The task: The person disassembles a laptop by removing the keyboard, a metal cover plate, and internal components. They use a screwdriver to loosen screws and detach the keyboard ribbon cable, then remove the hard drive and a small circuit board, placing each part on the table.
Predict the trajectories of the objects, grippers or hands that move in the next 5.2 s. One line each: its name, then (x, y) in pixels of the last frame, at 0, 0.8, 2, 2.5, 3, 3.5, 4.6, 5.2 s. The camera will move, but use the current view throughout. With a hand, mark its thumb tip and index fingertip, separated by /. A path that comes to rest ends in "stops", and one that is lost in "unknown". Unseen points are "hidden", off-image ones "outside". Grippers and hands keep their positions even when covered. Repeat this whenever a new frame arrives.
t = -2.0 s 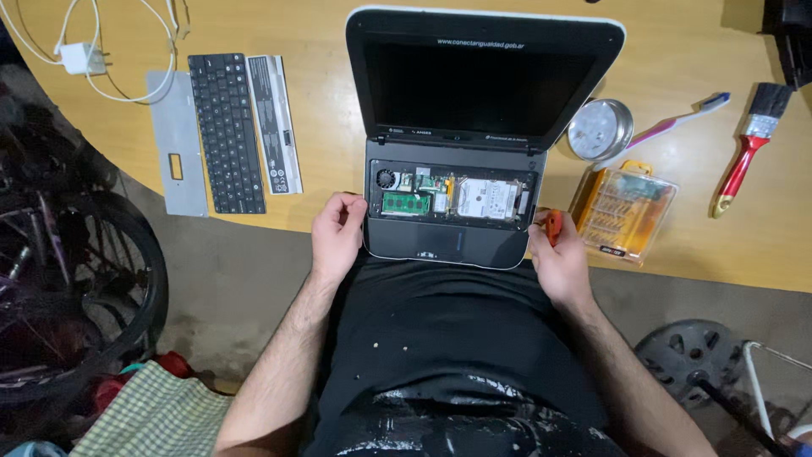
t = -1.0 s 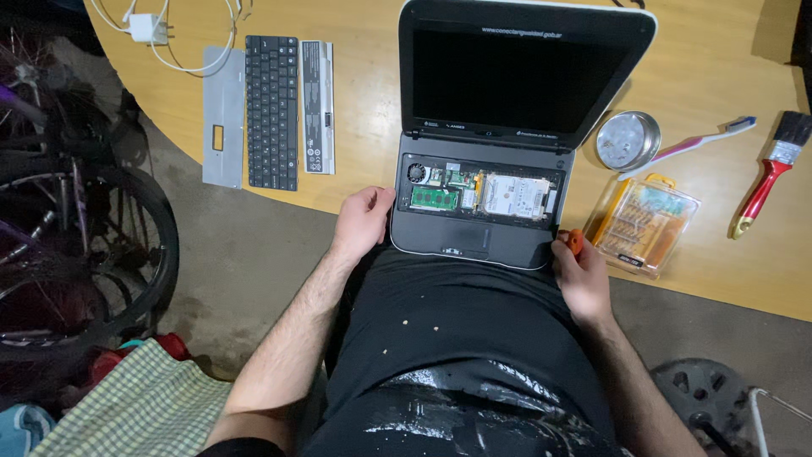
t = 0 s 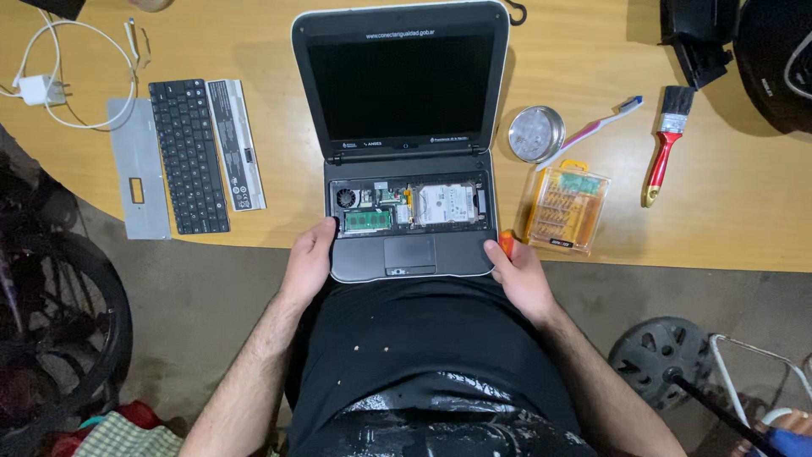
small open laptop: (406, 151) (406, 209) (404, 169) (404, 154) (404, 155) (404, 143) stops
orange-handled screwdriver: (506, 241) (526, 279) (497, 263) (491, 244) (498, 239) (501, 227) (460, 197) (431, 179)
left hand: (333, 219)/(343, 226) (332, 269)/(346, 297) (330, 244)/(331, 230) (326, 233)/(326, 215) (328, 234)/(326, 216) (325, 218)/(318, 209) (405, 219)/(394, 207) (404, 217)/(397, 200)
right hand: (487, 242)/(495, 262) (505, 283)/(530, 314) (474, 272)/(495, 283) (473, 255)/(491, 244) (484, 251)/(496, 244) (491, 233)/(498, 229) (446, 198)/(452, 190) (419, 184)/(425, 169)

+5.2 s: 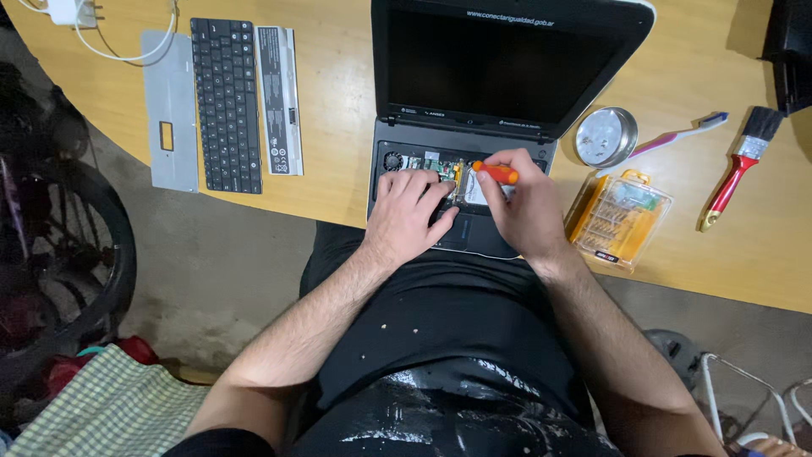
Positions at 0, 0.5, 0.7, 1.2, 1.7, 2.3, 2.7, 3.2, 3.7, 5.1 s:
orange-handled screwdriver: (494, 171) (478, 168) (468, 168) (465, 164) (467, 159) (466, 151) (465, 154) (467, 163) (468, 167) (458, 159)
right hand: (479, 174)/(489, 160) (469, 171)/(474, 162) (453, 176)/(468, 162) (458, 174)/(476, 160) (454, 169)/(472, 151) (462, 161)/(468, 149) (460, 156)/(473, 156) (452, 165)/(472, 160) (456, 165)/(477, 161) (457, 162)/(457, 152)

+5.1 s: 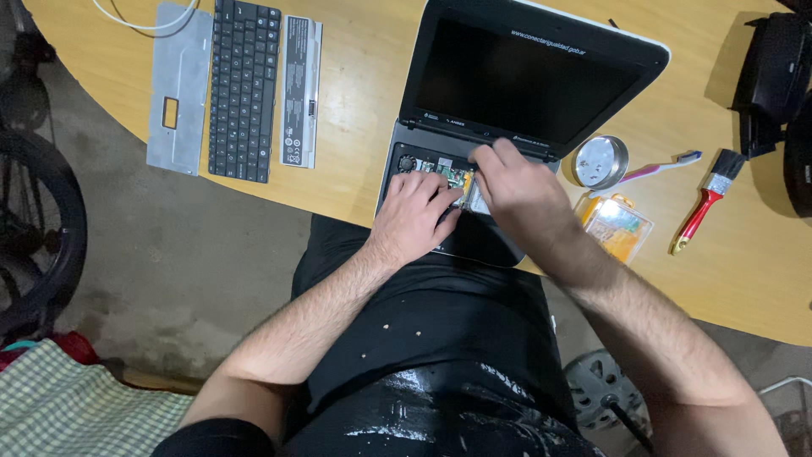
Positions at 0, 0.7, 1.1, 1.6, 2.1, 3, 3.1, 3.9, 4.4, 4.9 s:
orange-handled screwdriver: (476, 166) (482, 166) (505, 178) (515, 220) (507, 222) (528, 241) (531, 243) (622, 199) (516, 231) (498, 217)
left hand: (457, 211)/(457, 195) (456, 211)/(455, 194) (455, 212)/(456, 194) (460, 211)/(462, 187) (473, 210)/(474, 205) (516, 241)/(505, 237) (517, 244)/(503, 240) (497, 246)/(479, 245) (464, 217)/(442, 214) (458, 218)/(454, 199)
right hand: (474, 169)/(475, 159) (480, 167)/(486, 156) (500, 180)/(498, 165) (503, 228)/(522, 210) (493, 229)/(513, 211) (504, 244)/(505, 239) (507, 246)/(508, 241) (602, 189)/(614, 186) (504, 229)/(508, 218) (489, 215)/(491, 206)

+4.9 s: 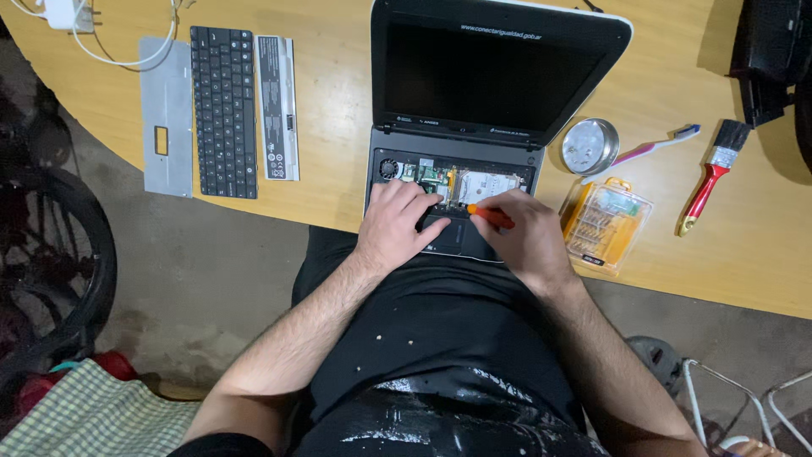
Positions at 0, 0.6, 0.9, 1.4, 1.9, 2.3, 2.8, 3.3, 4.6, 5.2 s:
orange-handled screwdriver: (485, 213) (482, 216) (473, 218) (454, 215) (452, 214) (447, 207) (452, 206) (448, 206) (447, 203) (493, 221)
right hand: (476, 213)/(477, 203) (472, 212)/(475, 208) (462, 217)/(465, 212) (445, 219)/(463, 218) (446, 217)/(462, 210) (440, 219)/(452, 205) (445, 212)/(464, 204) (439, 225)/(441, 197) (454, 221)/(452, 215) (483, 226)/(490, 204)

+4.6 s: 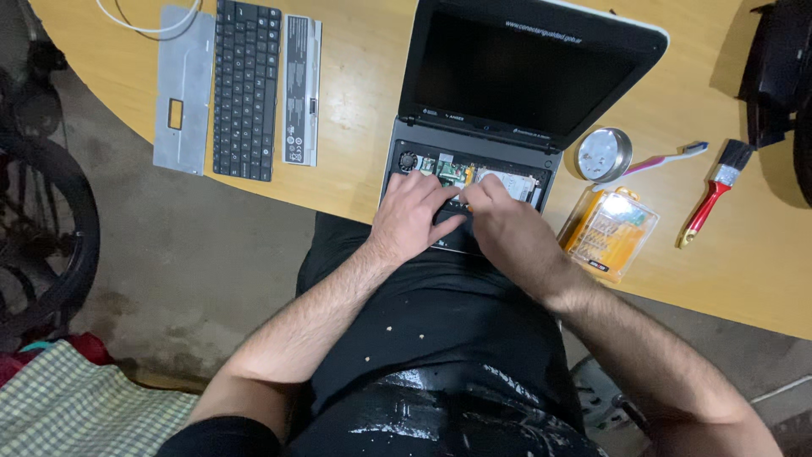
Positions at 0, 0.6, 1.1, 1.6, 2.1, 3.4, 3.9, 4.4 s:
orange-handled screwdriver: (464, 198) (510, 218) (498, 224) (507, 219) (505, 227) (580, 206) (575, 198) (568, 192)
left hand: (460, 218)/(457, 192) (462, 215)/(459, 194) (462, 210)/(464, 207) (479, 214)/(477, 210) (494, 226)/(482, 231) (490, 229)/(475, 225) (516, 243)/(532, 203) (516, 244)/(531, 201)
right hand: (470, 216)/(469, 210) (499, 223)/(508, 201) (487, 232)/(493, 215) (500, 246)/(494, 208) (484, 232)/(489, 233) (574, 208)/(575, 193) (559, 195)/(564, 186) (560, 193)/(563, 186)

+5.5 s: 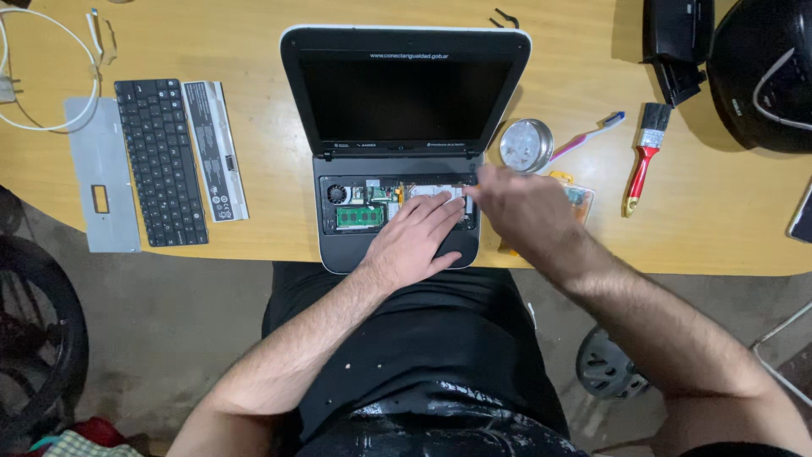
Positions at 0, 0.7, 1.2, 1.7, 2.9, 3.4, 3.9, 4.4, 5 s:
orange-handled screwdriver: (478, 187) (481, 186) (475, 179) (474, 182) (522, 206) (539, 219) (551, 242) (514, 235) (496, 227)
left hand: (460, 254)/(462, 210) (462, 254)/(461, 210) (461, 254)/(461, 211) (461, 254)/(461, 211) (464, 231)/(464, 208) (496, 205)/(493, 203) (520, 170)/(518, 159) (453, 245)/(461, 227) (456, 251)/(460, 227)
right hand: (475, 202)/(492, 191) (469, 190)/(486, 181) (481, 192)/(486, 182) (469, 190)/(476, 183) (514, 204)/(526, 195) (532, 216)/(543, 209) (536, 239)/(550, 232) (504, 236)/(515, 222) (488, 226)/(494, 224)

